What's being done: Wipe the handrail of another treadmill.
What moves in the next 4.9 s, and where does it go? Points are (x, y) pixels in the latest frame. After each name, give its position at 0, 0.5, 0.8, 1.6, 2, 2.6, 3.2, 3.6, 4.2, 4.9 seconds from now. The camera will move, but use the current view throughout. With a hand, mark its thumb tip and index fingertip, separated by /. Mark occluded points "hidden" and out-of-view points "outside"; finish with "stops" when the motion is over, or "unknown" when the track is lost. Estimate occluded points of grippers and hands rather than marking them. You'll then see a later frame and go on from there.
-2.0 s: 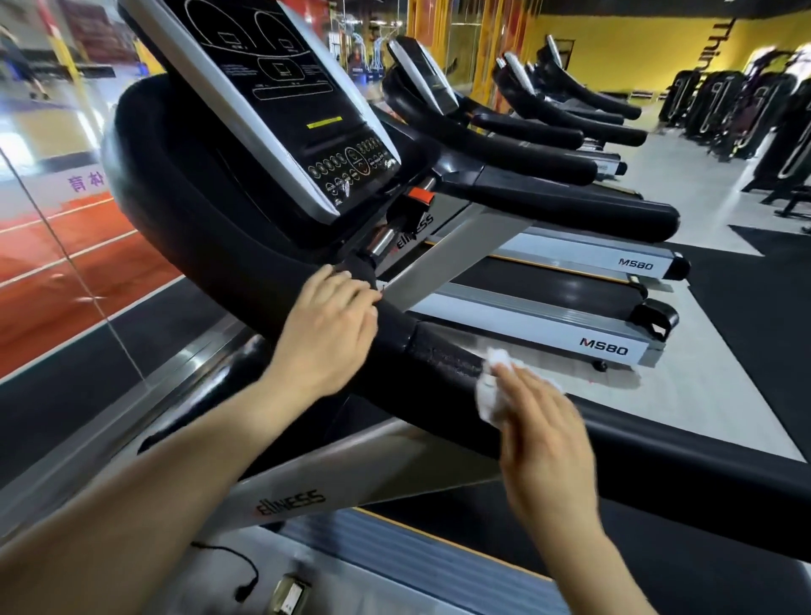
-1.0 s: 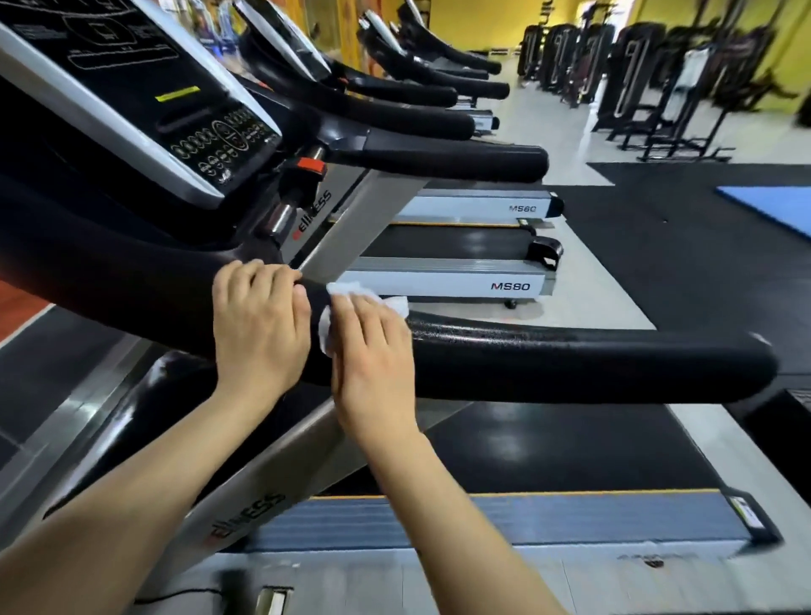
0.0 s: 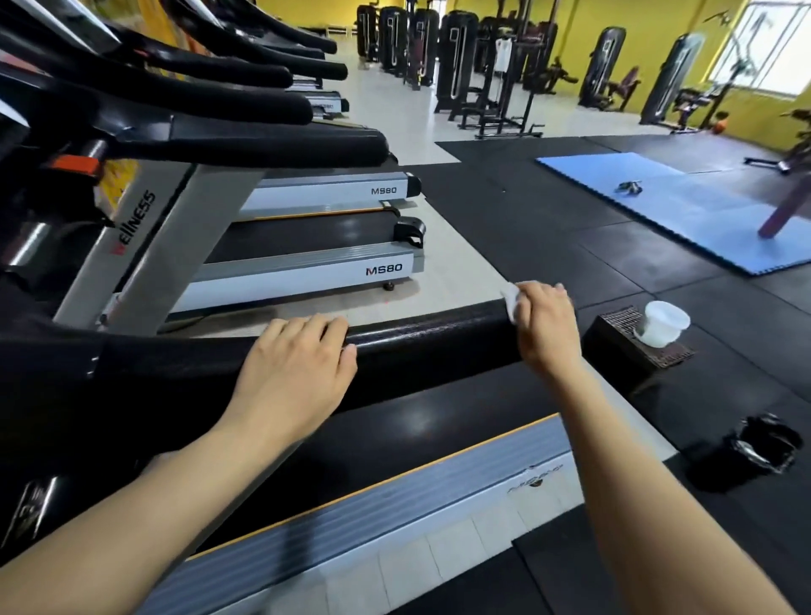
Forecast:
white cleaning wipe: (512, 301) (546, 294) (567, 312) (569, 319) (450, 341) (286, 383) (419, 373) (348, 358) (424, 312) (202, 360)
left hand: (343, 347)/(327, 342) (454, 325)/(431, 317) (455, 324)/(431, 315) (458, 321)/(440, 309) (423, 343)/(426, 309) (213, 384)/(227, 328) (235, 375)/(241, 337) (273, 351)/(271, 328) (255, 363)/(255, 322) outside
right hand: (527, 296)/(516, 303) (562, 290)/(547, 284) (569, 324)/(582, 307) (557, 324)/(578, 314) (417, 360)/(458, 335) (239, 421)/(258, 376) (392, 380)/(430, 358) (323, 393)/(340, 348) (440, 315)/(435, 321) (196, 416)/(174, 369)

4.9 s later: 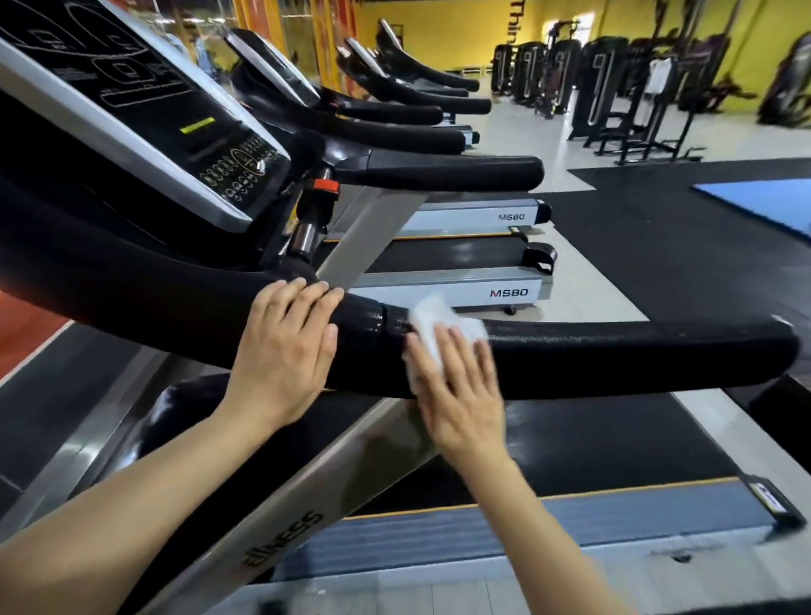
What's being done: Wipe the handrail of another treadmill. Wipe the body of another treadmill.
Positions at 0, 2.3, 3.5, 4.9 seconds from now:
white cleaning wipe: (441, 330) (632, 331) (450, 329) (464, 418)
left hand: (328, 322)/(329, 289) (512, 365)/(532, 320) (314, 406)/(328, 352) (331, 481)/(338, 436)
right hand: (428, 374)/(425, 332) (611, 346)/(626, 316) (445, 362)/(441, 330) (430, 418)/(465, 410)

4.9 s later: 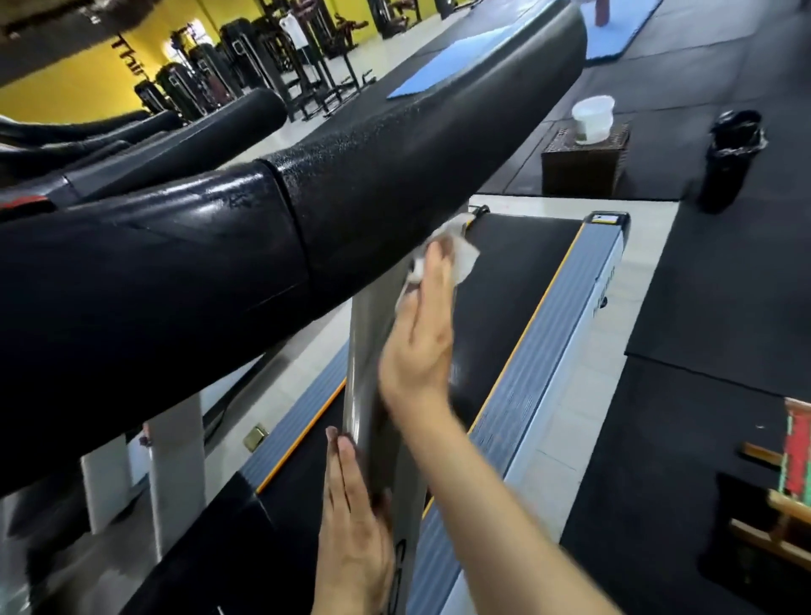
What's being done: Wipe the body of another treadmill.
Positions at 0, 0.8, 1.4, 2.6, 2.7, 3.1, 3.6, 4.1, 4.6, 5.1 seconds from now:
white cleaning wipe: (445, 256) (370, 320) (404, 371) (318, 528) (333, 481) (390, 517) (379, 532) (329, 550) outside (392, 580)
left hand: (382, 485)/(340, 435) (385, 497)/(334, 451) (377, 498)/(332, 459) (383, 573)/(330, 545) (383, 580)/(329, 551) (369, 595)/(325, 557) (366, 585)/(323, 551) outside/(311, 570) outside outside
right hand: (415, 293)/(436, 251) (357, 386)/(337, 348) (379, 414)/(402, 360) (337, 559)/(317, 540) (347, 510)/(324, 484) (382, 554)/(379, 512) (367, 565)/(354, 540) (346, 588)/(327, 564) outside outside/(384, 576)

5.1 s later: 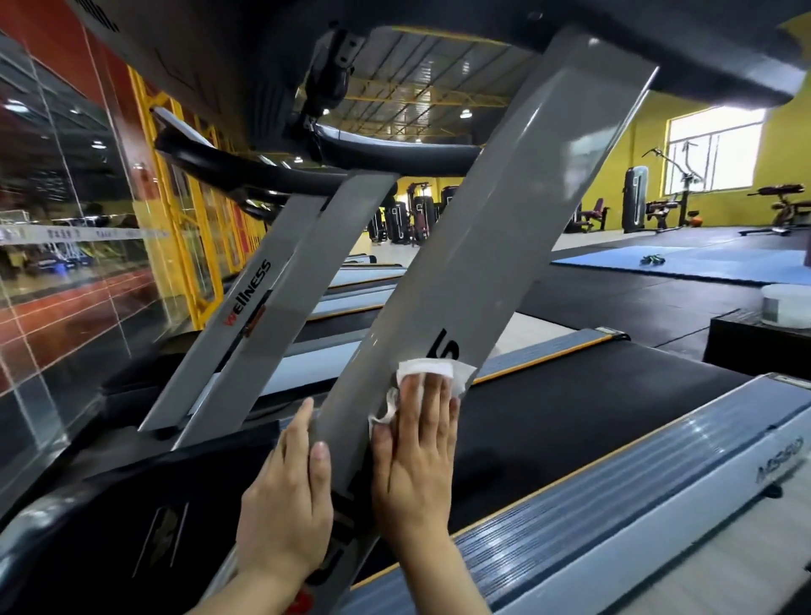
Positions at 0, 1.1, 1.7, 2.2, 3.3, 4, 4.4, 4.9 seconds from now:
white cleaning wipe: (422, 382) (458, 375) (312, 409) (261, 476) (320, 503) (356, 496) (286, 455) outside
left hand: (322, 444)/(316, 397) (320, 445)/(315, 403) (287, 514)/(279, 463) outside/(188, 580) outside/(189, 578) outside/(200, 582) outside/(194, 585) outside
right hand: (381, 419)/(416, 372) (425, 381)/(472, 360) (307, 447)/(321, 417) (264, 514)/(278, 469) (280, 565)/(300, 509) (343, 541)/(335, 502) (266, 517)/(265, 470) outside

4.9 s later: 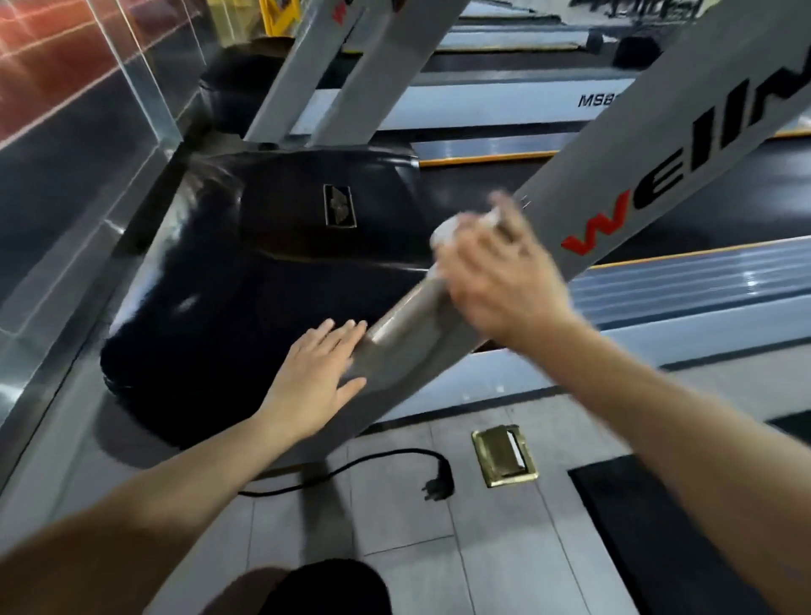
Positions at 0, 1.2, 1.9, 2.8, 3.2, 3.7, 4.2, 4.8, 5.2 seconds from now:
white cleaning wipe: (456, 232) (290, 409) (257, 447) (484, 307) (656, 163) (489, 308) (394, 382) (312, 416) (321, 413)
left hand: (366, 378)/(361, 318) (245, 495)/(245, 451) (197, 480)/(216, 449) (415, 305)/(440, 259) (409, 304)/(445, 264) (401, 306)/(437, 266) (432, 280)/(460, 265) (434, 278)/(460, 254) (386, 351)/(403, 286)
right hand: (472, 263)/(468, 233) (315, 446)/(283, 421) (285, 474)/(249, 463) (447, 316)/(495, 299) (632, 157)/(695, 159) (468, 306)/(516, 303) (385, 377)/(426, 384) (298, 401)/(347, 420) (297, 400)/(347, 418)

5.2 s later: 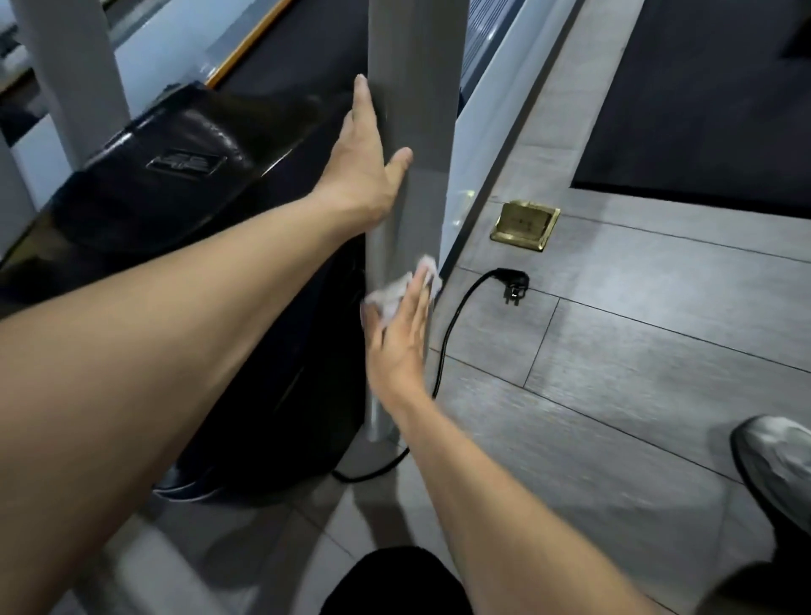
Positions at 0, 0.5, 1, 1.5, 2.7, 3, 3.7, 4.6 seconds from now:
white cleaning wipe: (402, 290) (400, 391) (437, 255) (451, 158) outside outside hidden outside
left hand: (405, 150)/(353, 74) (407, 154)/(354, 78) (406, 158)/(354, 81) (406, 158)/(357, 78) outside outside unknown
right hand: (372, 305)/(425, 268) (364, 382)/(408, 373) (433, 251)/(437, 240) (449, 157)/(455, 144) outside outside unknown

